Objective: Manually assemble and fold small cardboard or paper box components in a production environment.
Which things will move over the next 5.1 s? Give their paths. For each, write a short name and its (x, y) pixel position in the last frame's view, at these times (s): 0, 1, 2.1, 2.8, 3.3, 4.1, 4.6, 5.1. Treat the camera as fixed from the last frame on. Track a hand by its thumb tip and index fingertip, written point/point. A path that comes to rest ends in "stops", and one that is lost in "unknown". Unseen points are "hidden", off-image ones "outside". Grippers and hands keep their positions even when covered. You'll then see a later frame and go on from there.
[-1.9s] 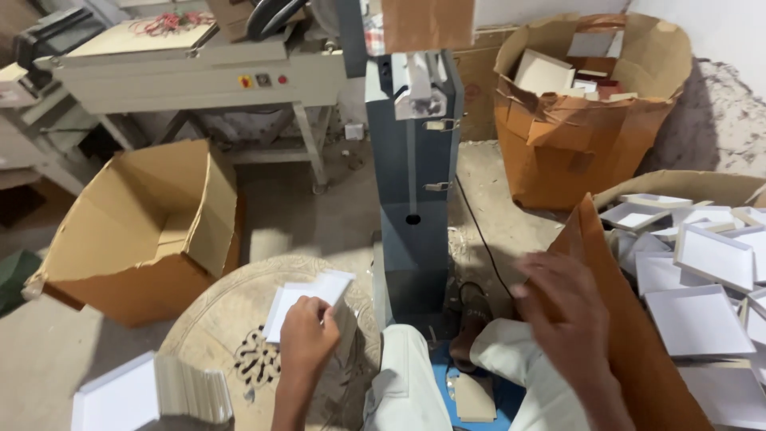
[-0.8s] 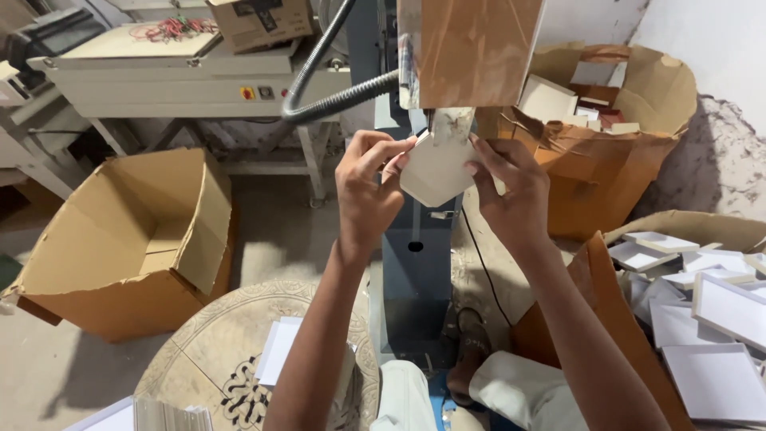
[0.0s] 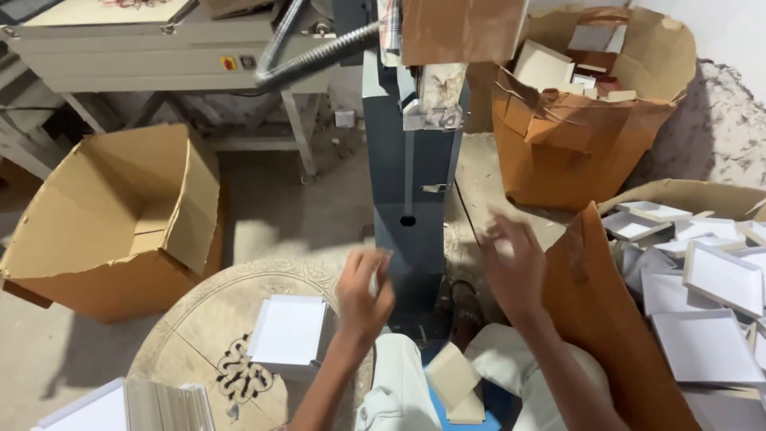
white cardboard box tray: (288, 329) (428, 194) (427, 121) (441, 111) (426, 126) (430, 135) (428, 205) (482, 332)
left hand: (379, 266)/(382, 253) (390, 193)/(384, 175) (377, 129)/(389, 96) (390, 128)/(403, 101) (381, 119)/(389, 94) (390, 135)/(387, 117) (418, 275)/(382, 167) (430, 421)/(418, 281)
right hand: (485, 234)/(489, 209) (458, 209)/(464, 165) (457, 120)/(461, 87) (460, 131)/(474, 90) (456, 131)/(461, 102) (461, 138)/(470, 106) (468, 279)/(458, 271) outside/(530, 429)

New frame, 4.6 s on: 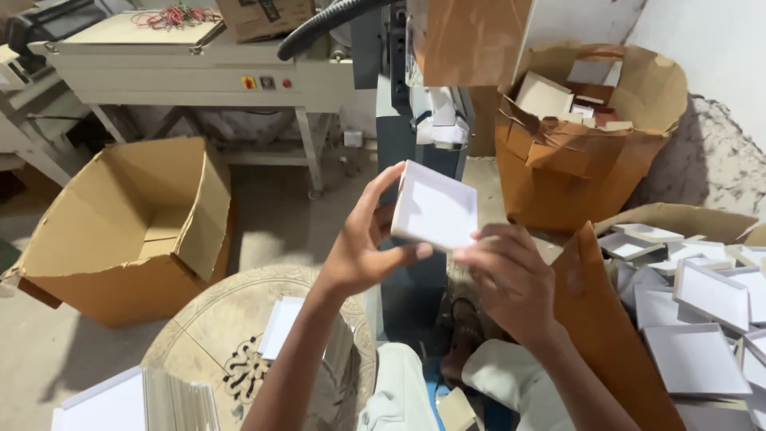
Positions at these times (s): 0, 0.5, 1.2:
white cardboard box tray: (436, 207) (488, 318) (542, 417)
left hand: (428, 261)/(400, 171) (437, 378)/(431, 257) outside/(467, 338)
right hand: (470, 271)/(462, 261) (517, 407)/(522, 387) outside

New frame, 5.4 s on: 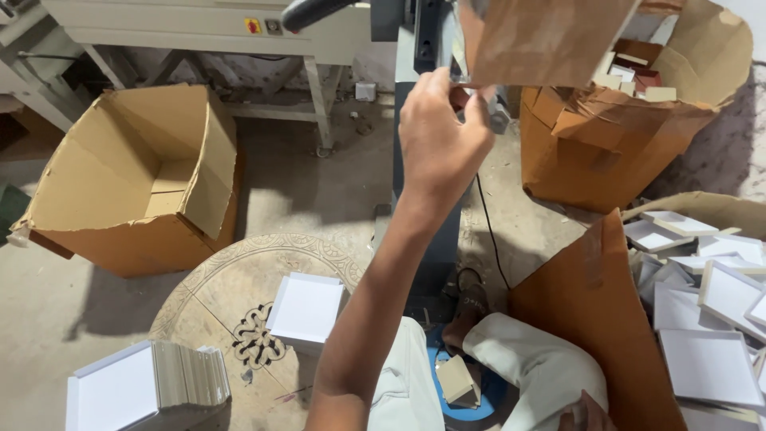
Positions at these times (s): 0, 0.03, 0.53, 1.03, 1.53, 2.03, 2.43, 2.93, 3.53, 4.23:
white cardboard box tray: (305, 308) (305, 308) (305, 308) (305, 308) (308, 305) (457, 264) (490, 125) (484, 124) (480, 125) (484, 117)
left hand: (478, 95)/(471, 99) (478, 95)/(471, 99) (513, 87)/(487, 103) (492, 337)/(482, 321) (335, 317)/(331, 319) (409, 264)/(408, 259) (443, 118)/(453, 92) (440, 122)/(458, 94) (432, 120)/(446, 92) (433, 127)/(448, 105)

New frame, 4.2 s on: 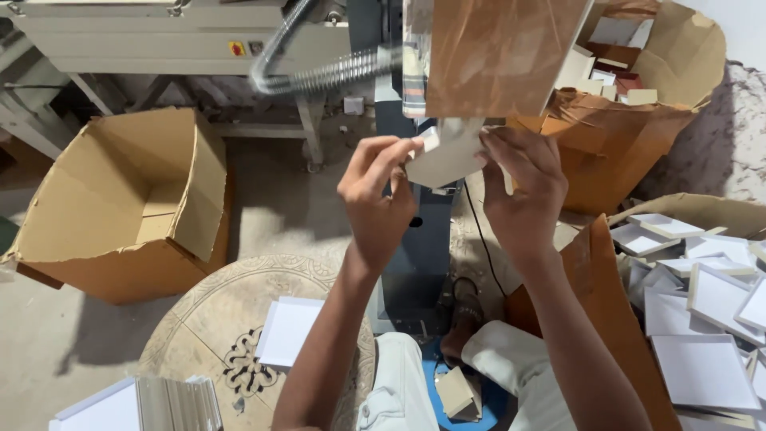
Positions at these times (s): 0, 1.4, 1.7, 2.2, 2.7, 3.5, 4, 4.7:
white cardboard box tray: (445, 153) (440, 146) (429, 151) (443, 159) (475, 293) (532, 380) hidden hidden
white cardboard box tray: (287, 332) (287, 332) (287, 332) (287, 332) (287, 332) (287, 332) (291, 337) (445, 173)
left hand: (400, 158)/(412, 138) (415, 153)/(428, 139) (392, 149)/(401, 129) (410, 166)/(399, 132) (436, 366)/(400, 218) outside/(465, 305) (322, 342)/(318, 343) (409, 167)/(408, 139)
right hand: (481, 159)/(482, 135) (475, 157)/(485, 139) (465, 157)/(476, 132) (478, 172)/(485, 148) (484, 339)/(489, 331) outside/(588, 313) (594, 416)/(603, 389) (473, 184)/(482, 143)

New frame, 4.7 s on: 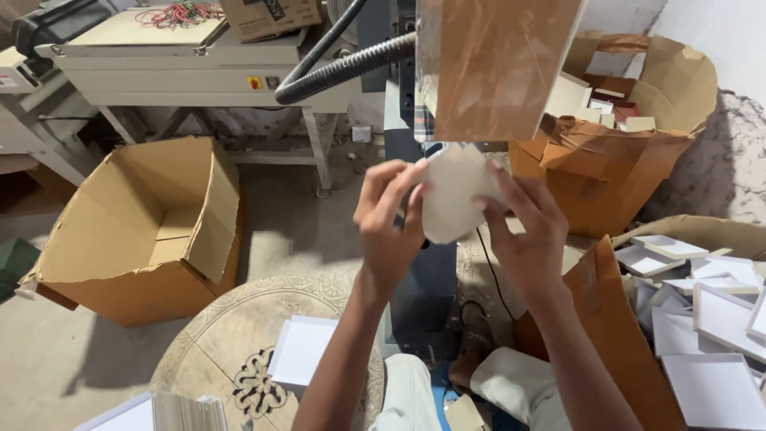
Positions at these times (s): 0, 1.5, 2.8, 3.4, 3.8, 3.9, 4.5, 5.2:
white cardboard box tray: (455, 192) (469, 177) (450, 181) (482, 316) (497, 345) (502, 351) outside hidden
white cardboard box tray: (300, 350) (300, 350) (300, 350) (300, 350) (300, 350) (300, 350) (305, 353) (450, 236)
left hand: (422, 187)/(421, 162) (437, 185)/(456, 171) (409, 183)/(414, 164) (443, 397)/(414, 257) outside/(439, 304) outside/(446, 305) (333, 362)/(329, 364) (409, 231)/(410, 213)
right hand: (481, 203)/(488, 165) (475, 193)/(479, 168) (478, 184)/(488, 156) (498, 385)/(515, 323) (535, 429)/(597, 289) outside/(604, 296) (630, 369)/(679, 330) (479, 247)/(491, 205)

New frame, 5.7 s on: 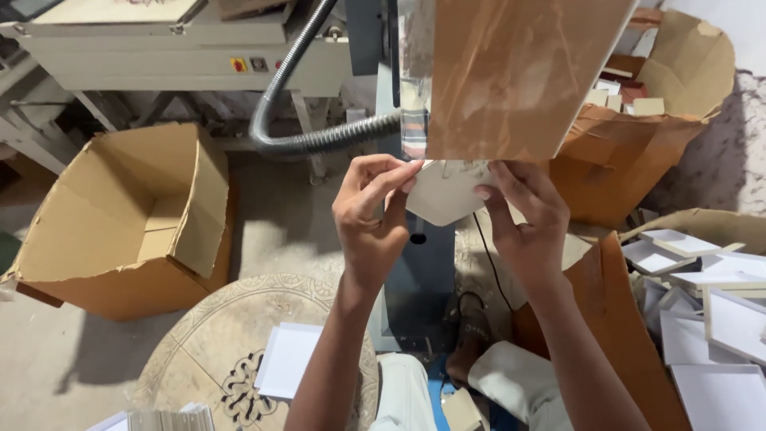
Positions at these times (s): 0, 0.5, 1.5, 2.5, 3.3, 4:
white cardboard box tray: (445, 188) (445, 195) (443, 191) (456, 193) (498, 369) hidden
left hand: (408, 186)/(418, 159) (407, 186)/(415, 164) (404, 181)/(412, 161) (408, 191)/(413, 171) outside/(414, 275) (321, 379)/(310, 377)
right hand: (482, 190)/(490, 164) (488, 191)/(492, 163) (478, 191)/(484, 164) (506, 202)/(509, 178) (559, 425)/outside (649, 419)/(659, 401)

